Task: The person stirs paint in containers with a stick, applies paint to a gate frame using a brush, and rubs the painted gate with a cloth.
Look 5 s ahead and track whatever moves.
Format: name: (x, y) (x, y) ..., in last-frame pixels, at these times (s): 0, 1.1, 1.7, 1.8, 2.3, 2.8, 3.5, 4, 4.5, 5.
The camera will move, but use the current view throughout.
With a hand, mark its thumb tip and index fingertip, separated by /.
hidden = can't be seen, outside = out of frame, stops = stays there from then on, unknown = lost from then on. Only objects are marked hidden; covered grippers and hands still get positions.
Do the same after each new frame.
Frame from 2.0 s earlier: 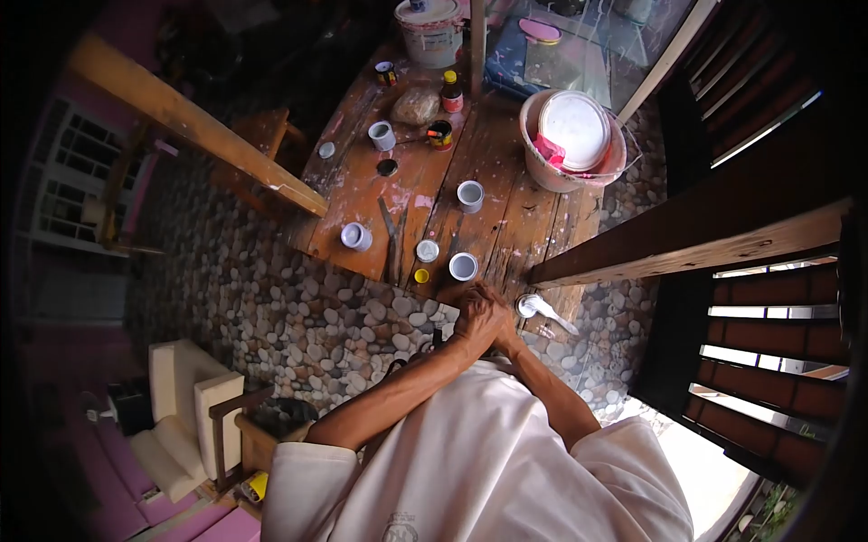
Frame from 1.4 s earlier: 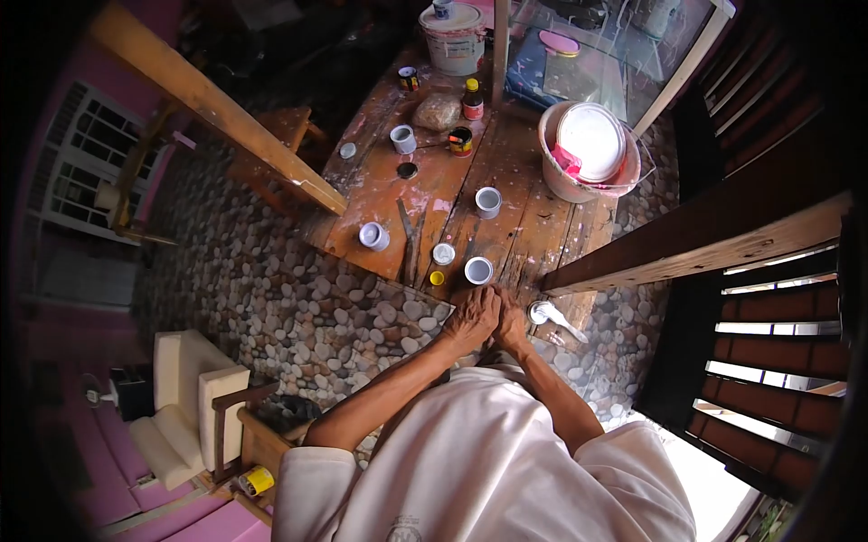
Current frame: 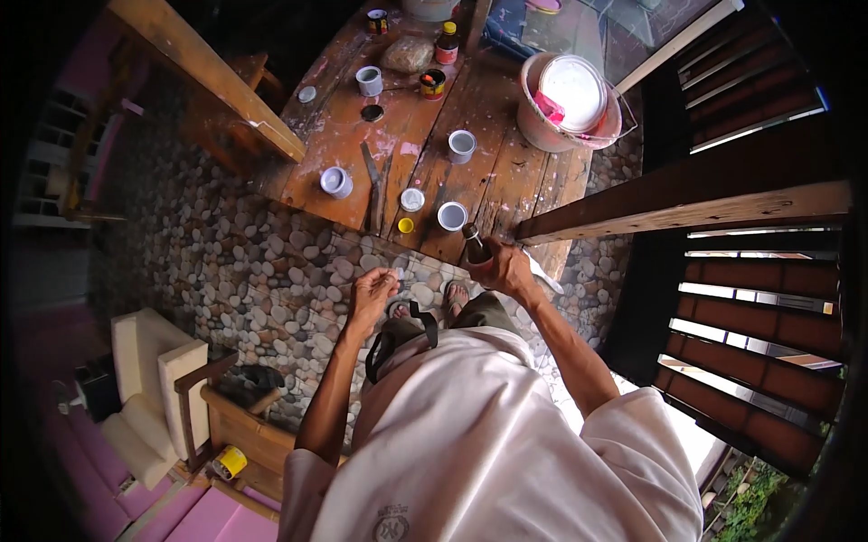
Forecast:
brown bottle with red label: (476, 249) (482, 235) (480, 234) (480, 234) (477, 241) (428, 202) (397, 160) (399, 150) hidden hidden
small clear plastic bottle seal: (397, 274) (396, 273) (400, 268) (400, 268) (415, 255) (375, 219) (376, 139) hidden hidden hidden
left hand: (394, 273)/(398, 276) (390, 274)/(395, 277) (395, 272)/(398, 273) (395, 270)/(401, 272) (411, 254)/(413, 259) (368, 223)/(373, 222) (374, 145)/(371, 138) (389, 142)/(391, 134) (394, 137)/(394, 134) (396, 133)/(393, 133)
right hand: (476, 268)/(484, 246) (476, 258)/(487, 238) (474, 259)/(484, 236) (474, 258)/(484, 236) (465, 259)/(474, 238) (410, 216)/(426, 182) (390, 162)/(404, 132) (433, 186)/(442, 168) (407, 173)/(419, 152) (394, 165)/(405, 140)

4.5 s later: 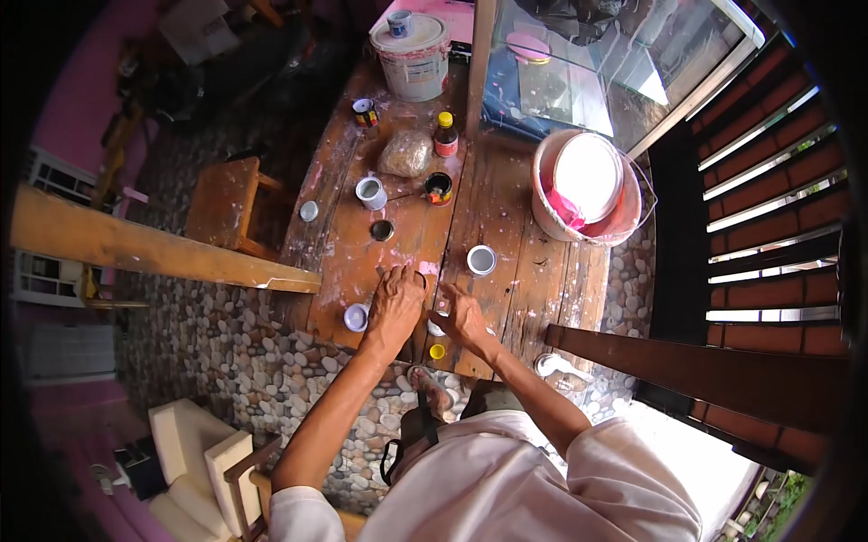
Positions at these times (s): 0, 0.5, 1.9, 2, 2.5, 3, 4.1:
yellow bottle cap: (437, 351) (437, 351) (437, 351) (437, 351) (437, 351) (428, 345) (398, 284)
left hand: (413, 289)/(412, 281) (414, 283)/(410, 278) (344, 365)/(347, 362) (331, 384)/(334, 380) (296, 457)/(295, 457) (312, 449)/(306, 443) (324, 445)/(321, 442)
right hand: (431, 312)/(439, 284) (416, 301)/(423, 270) (427, 381)/(435, 380) (429, 385)/(436, 382) (420, 370)/(433, 357) (416, 349)/(429, 338) (390, 293)/(403, 275)

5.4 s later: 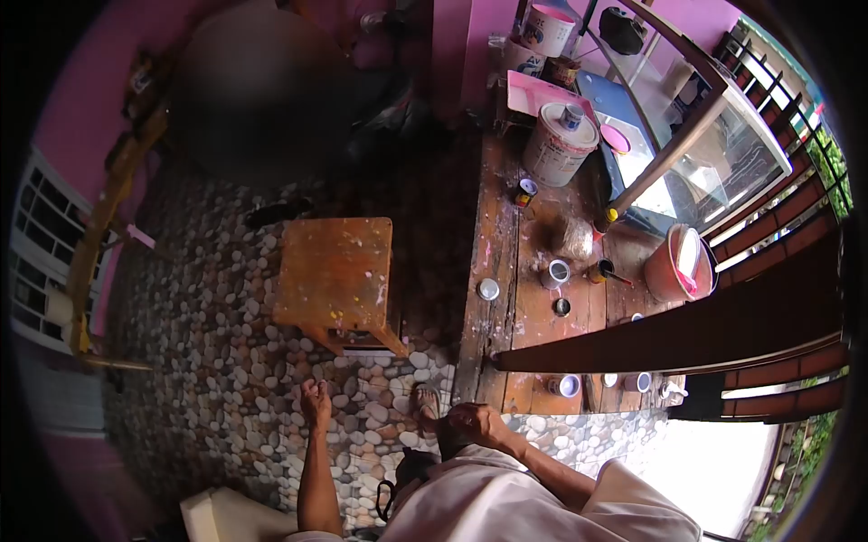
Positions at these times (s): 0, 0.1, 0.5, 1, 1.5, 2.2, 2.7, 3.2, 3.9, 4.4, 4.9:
wooden stool: (335, 274) (335, 274) (340, 275) (319, 266) (264, 270) hidden hidden hidden hidden hidden hidden
left hand: (321, 380)/(311, 378) (299, 355)/(287, 353) (289, 292)/(281, 294) (273, 286)/(275, 289) (228, 279)/(219, 278) (327, 138)/(327, 127) (423, 67)/(411, 61) (425, 63)/(416, 65) (435, 58)/(428, 59) unknown
right hand: (454, 423)/(452, 415) (443, 413)/(441, 405) (421, 396)/(428, 389) (381, 370)/(390, 366) (404, 319)/(411, 317) (481, 120)/(482, 131) (560, 43)/(558, 49) (588, 46)/(587, 54) (602, 60)/(602, 65) (599, 57)/(595, 61) (599, 60)/(594, 63)

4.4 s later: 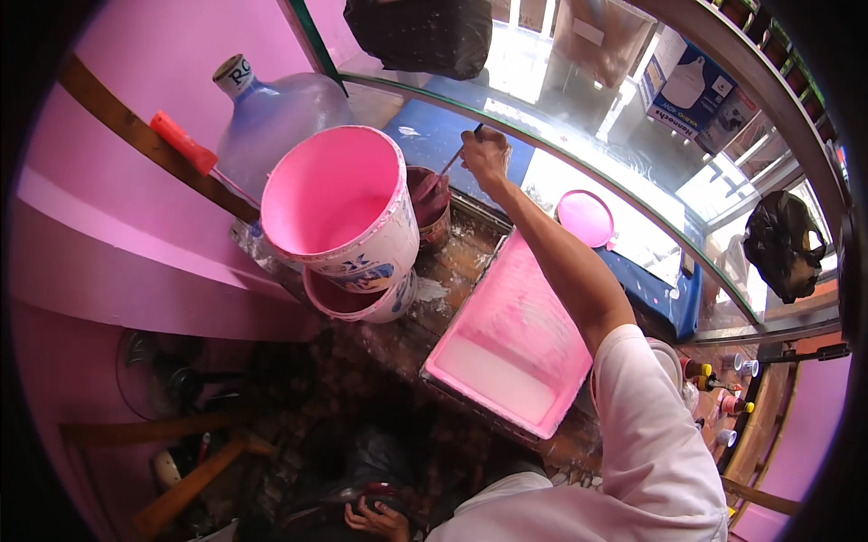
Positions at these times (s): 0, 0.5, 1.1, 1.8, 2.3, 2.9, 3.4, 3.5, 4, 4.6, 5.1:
long pink-stained stick: (454, 159) (460, 162) (458, 167) (463, 190) (487, 246) (535, 295) (608, 488) (615, 498) (661, 514) (654, 532) outside
right hand: (467, 132)/(467, 146) (474, 138)/(473, 154) (478, 140)/(473, 155) (492, 180)/(494, 196) (530, 265)/(539, 275) (592, 325)/(580, 335) (658, 511)/(647, 508) (664, 518)/(654, 517) (709, 515)/(701, 517) (705, 528)/(697, 529) outside

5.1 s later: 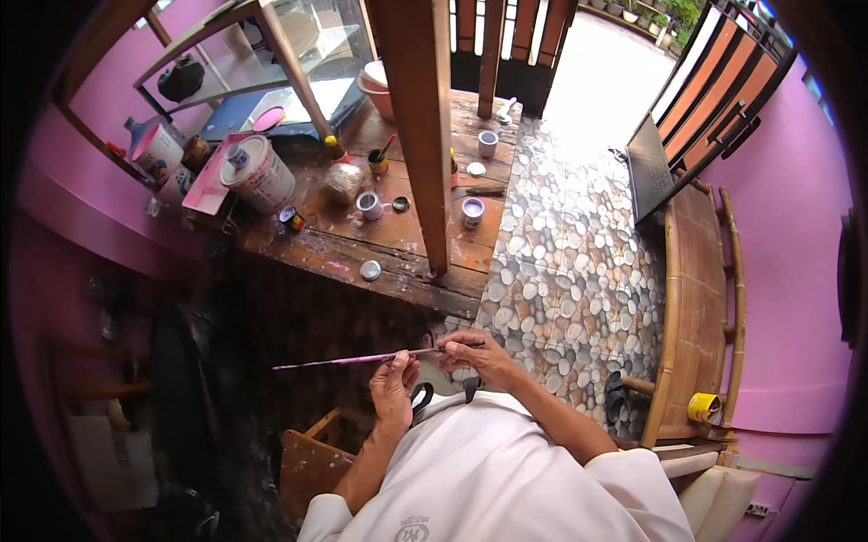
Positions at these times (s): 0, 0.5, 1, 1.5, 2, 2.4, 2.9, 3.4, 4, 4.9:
long pink-stained stick: (373, 358) (531, 319) (620, 172) (609, 111) (587, 85) (569, 94) (564, 127) (578, 102) (592, 71) (592, 69)
grey-purple rag: (618, 153) (618, 153) (618, 153) (618, 153) (618, 153) (618, 153) (616, 152) (600, 119) (573, 70) (569, 65)
left hand: (401, 357)/(403, 355) (579, 319)/(578, 319) (642, 199)/(640, 201) (621, 129)/(619, 130) (598, 93)/(596, 95) (582, 99)/(581, 101) (578, 128)/(577, 131) (590, 102)/(589, 105) (598, 73)/(597, 75) (602, 74)/(602, 75)
right hand: (451, 344)/(439, 345) (605, 321)/(603, 319) (648, 236)/(642, 234) (666, 162)/(662, 166) (642, 154)/(644, 157) (623, 136)/(623, 138) (618, 153)/(622, 154) (605, 117)/(605, 120) (578, 66)/(581, 65) (572, 56)/(564, 57)

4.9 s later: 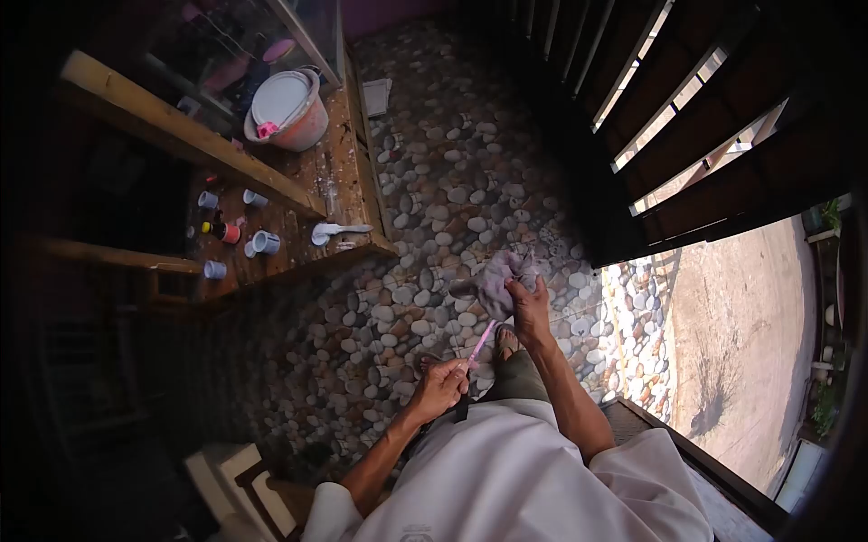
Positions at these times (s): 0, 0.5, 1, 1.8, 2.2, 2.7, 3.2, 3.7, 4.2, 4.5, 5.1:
long pink-stained stick: (483, 340) (335, 344) (334, 340) (273, 336) (217, 322) (187, 282) (183, 257) (209, 239) (223, 234) (214, 235) (203, 244)
grey-purple rag: (499, 282) (463, 226) (339, 286) (397, 211) (272, 253) (252, 185) (248, 191) stops
small can of grey paint: (264, 243) (264, 243) (264, 243) (264, 243) (264, 243) (264, 243) (264, 243) (264, 243) (261, 242) (253, 247) (242, 255)
left hand: (462, 367)/(474, 366) (321, 395)/(337, 394) (329, 367)/(342, 362) (270, 391)/(278, 385) (222, 370)/(228, 363) (191, 313)/(196, 307) (172, 272)/(180, 266) (266, 260)/(252, 243) (265, 253)/(254, 235) (257, 257)/(245, 242) (247, 264)/(233, 249)
right hand: (506, 280)/(514, 264) (448, 232)/(459, 223) (325, 283)/(339, 275) (364, 208)/(384, 188) (223, 259)/(234, 229) (225, 194)/(224, 169) (196, 270)/(183, 258) (208, 240)/(206, 235) (220, 243)/(217, 237) (210, 244)/(208, 239) (201, 249)/(197, 244)

